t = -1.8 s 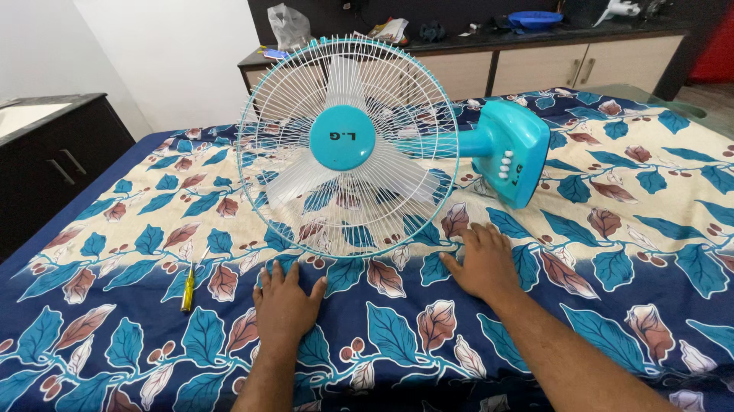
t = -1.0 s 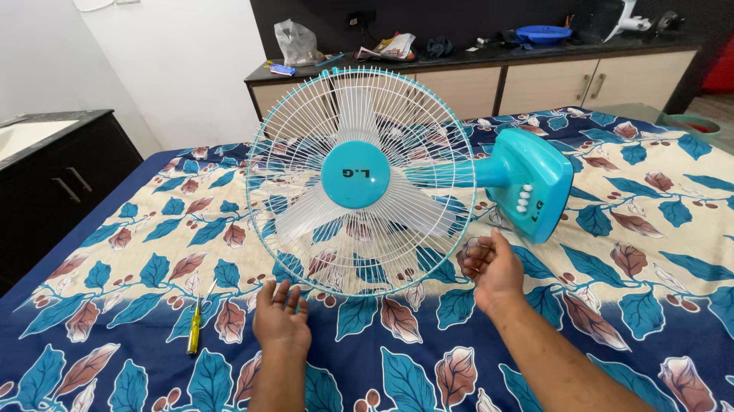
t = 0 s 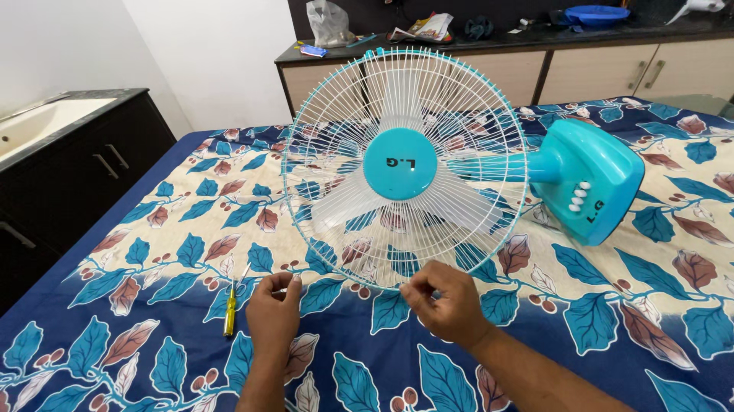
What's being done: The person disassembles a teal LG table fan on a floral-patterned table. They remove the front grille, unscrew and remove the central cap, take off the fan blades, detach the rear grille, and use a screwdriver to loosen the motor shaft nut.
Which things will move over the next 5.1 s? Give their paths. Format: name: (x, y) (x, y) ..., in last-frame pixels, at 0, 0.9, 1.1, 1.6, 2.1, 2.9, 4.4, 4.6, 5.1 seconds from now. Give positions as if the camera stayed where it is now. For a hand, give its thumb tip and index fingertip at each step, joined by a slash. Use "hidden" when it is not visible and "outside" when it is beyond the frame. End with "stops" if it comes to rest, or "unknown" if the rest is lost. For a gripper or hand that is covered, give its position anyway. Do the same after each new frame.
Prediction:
white wire front grille with teal cap: (400, 164) (398, 164) (398, 164) (396, 167) (395, 164) (394, 164) (350, 165) (282, 162) (112, 256)
left hand: (295, 279)/(290, 279) (326, 234)/(298, 228) (326, 240)/(299, 234) (319, 272)/(342, 263) (380, 289)/(380, 282) (378, 289)/(376, 286) (273, 277)/(295, 287) (229, 292)/(251, 298) (144, 373)/(143, 372)
right hand: (404, 287)/(414, 292) (495, 214)/(521, 196) (500, 210)/(519, 192) (430, 277)/(443, 278) (413, 314)/(420, 283) (394, 319)/(399, 288) (409, 358)/(396, 326) (412, 335)/(405, 304) (380, 338)/(368, 315)

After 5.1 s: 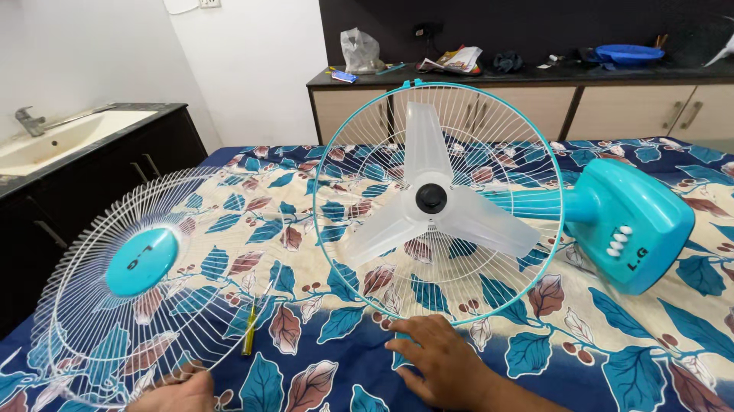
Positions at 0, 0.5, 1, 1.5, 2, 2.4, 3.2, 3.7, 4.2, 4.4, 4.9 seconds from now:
teal LG table fan: (495, 206) (495, 206) (495, 206) (495, 206) (489, 203) (492, 188) (495, 167) stops
white wire front grille with teal cap: (142, 262) (169, 275) (180, 280) stops
left hand: (161, 383)/(161, 382) outside/(172, 377) (197, 339)/(176, 385) (315, 281)/(291, 281) (355, 280)/(353, 275) (357, 262)/(361, 249) (378, 218)/(380, 211) (354, 241)/(350, 235) (303, 294)/(304, 283) (264, 306)/(266, 295) (153, 361)/(132, 351)
right hand: (404, 374)/(393, 349) (399, 378)/(397, 358) (401, 374)/(400, 357) (517, 282)/(533, 267) (610, 246)/(639, 236) (611, 238)/(624, 229) (599, 210)/(617, 202) (558, 221)/(605, 200) (399, 284)/(403, 256) (353, 311)/(352, 282) (277, 346)/(270, 313)

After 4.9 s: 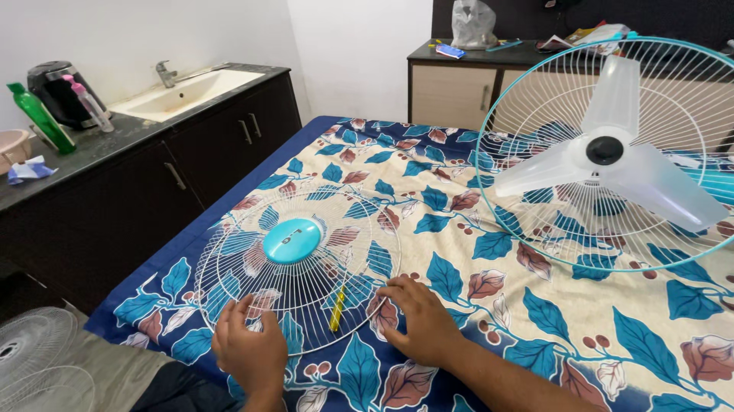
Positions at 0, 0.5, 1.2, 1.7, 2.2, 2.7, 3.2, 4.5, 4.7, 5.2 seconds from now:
white wire front grille with teal cap: (291, 240) (291, 240) (297, 240) (310, 219) (341, 204) (454, 169) (494, 293) (565, 389) (565, 389) (535, 375)
yellow screwdriver: (338, 308) (338, 308) (338, 308) (338, 308) (338, 308) (329, 295) (319, 275) (622, 368) (635, 349) (731, 343)
left hand: (268, 314)/(251, 299) (282, 315)/(250, 305) (199, 318)/(205, 321) (210, 284)/(239, 280) (293, 236)/(288, 201) (328, 305)/(314, 299) (310, 287)/(332, 281) (600, 384)/(590, 367) (580, 393)/(582, 350) (524, 380)/(544, 333)
right hand: (384, 329)/(380, 293) (349, 345)/(338, 298) (346, 347)/(353, 317) (367, 299)/(375, 265) (459, 232)/(451, 209) (596, 212)/(584, 204) (678, 357)/(649, 342) (619, 376)/(591, 360) (672, 337)/(641, 333) (716, 344)/(700, 353)

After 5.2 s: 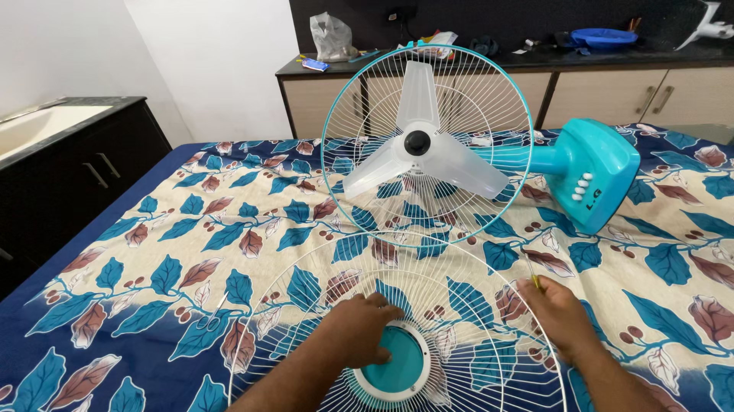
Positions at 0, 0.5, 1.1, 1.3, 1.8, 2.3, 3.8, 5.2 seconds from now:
yellow screwdriver: (537, 283) (535, 282) (540, 319) (536, 314) (542, 290) (548, 293) (573, 277) (429, 272)
left hand: (385, 366)/(400, 316) (376, 356)/(354, 318) (249, 299)/(233, 295) (246, 312)/(253, 327) (236, 344)/(250, 359) (253, 320)/(260, 340) (383, 405)/(400, 386) outside/(408, 362)
right hand: (528, 286)/(521, 297) (523, 283)/(518, 297) (514, 306)/(515, 314) (512, 307)/(509, 311) (527, 273)/(514, 279) (529, 281)/(520, 292) (542, 282)/(563, 292) (420, 269)/(422, 257)

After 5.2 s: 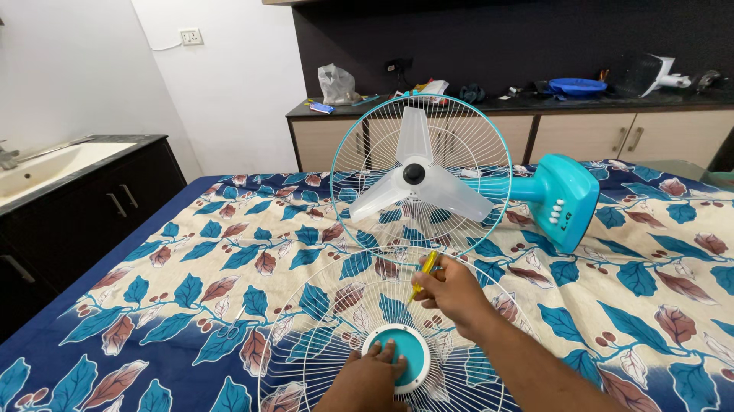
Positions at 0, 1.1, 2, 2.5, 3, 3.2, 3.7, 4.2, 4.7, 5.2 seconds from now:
yellow screwdriver: (423, 276) (413, 283) (409, 286) (404, 293) (406, 294) (409, 294) (408, 293) (402, 294) (401, 301) (403, 303)
left hand: (408, 411)/(407, 363) (396, 385)/(406, 366) (408, 408)/(409, 363) (407, 409)/(407, 362) (407, 411)/(408, 363) (407, 407)/(409, 362) (411, 409)/(409, 363) (407, 302)/(395, 291) (410, 303)/(399, 296) (409, 306)/(407, 296)
right hand: (416, 275)/(418, 266) (406, 294)/(411, 267) (400, 300)/(403, 268) (394, 299)/(392, 277) (393, 301)/(402, 282) (393, 301)/(406, 283) (399, 301)/(399, 287) (399, 303)/(403, 301) (396, 312)/(404, 310) (397, 318)/(402, 320)

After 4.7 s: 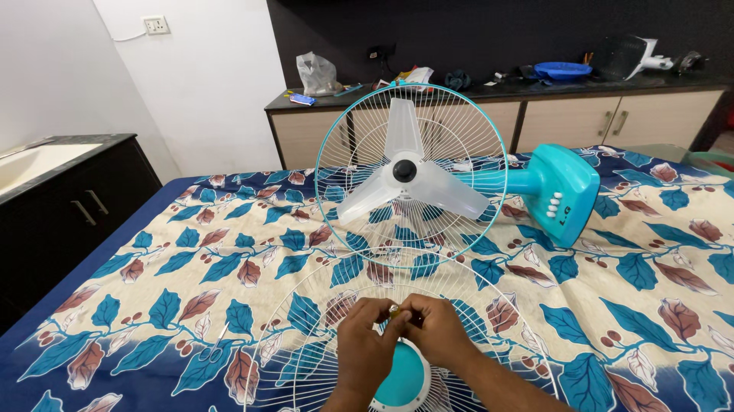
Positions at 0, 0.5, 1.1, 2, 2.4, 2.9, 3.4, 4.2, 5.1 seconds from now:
yellow screwdriver: (396, 311) (398, 313) (397, 317) (395, 322) (392, 316) (391, 323) (392, 317) (396, 312) (514, 283)
left hand: (406, 315)/(394, 307) (406, 319)/(403, 307) (400, 321)/(401, 309) (394, 321)/(402, 302) (407, 323)/(395, 309) (403, 321)/(383, 317) (403, 320)/(397, 304) (397, 311)/(396, 292) (392, 344)/(390, 339)
right hand: (392, 323)/(400, 320) (393, 330)/(398, 331) (391, 331)/(388, 324) (395, 331)/(388, 325) (395, 329)/(398, 326) (397, 334)/(394, 322) (394, 332)/(384, 317) (392, 324)/(391, 321) (496, 286)/(496, 296)

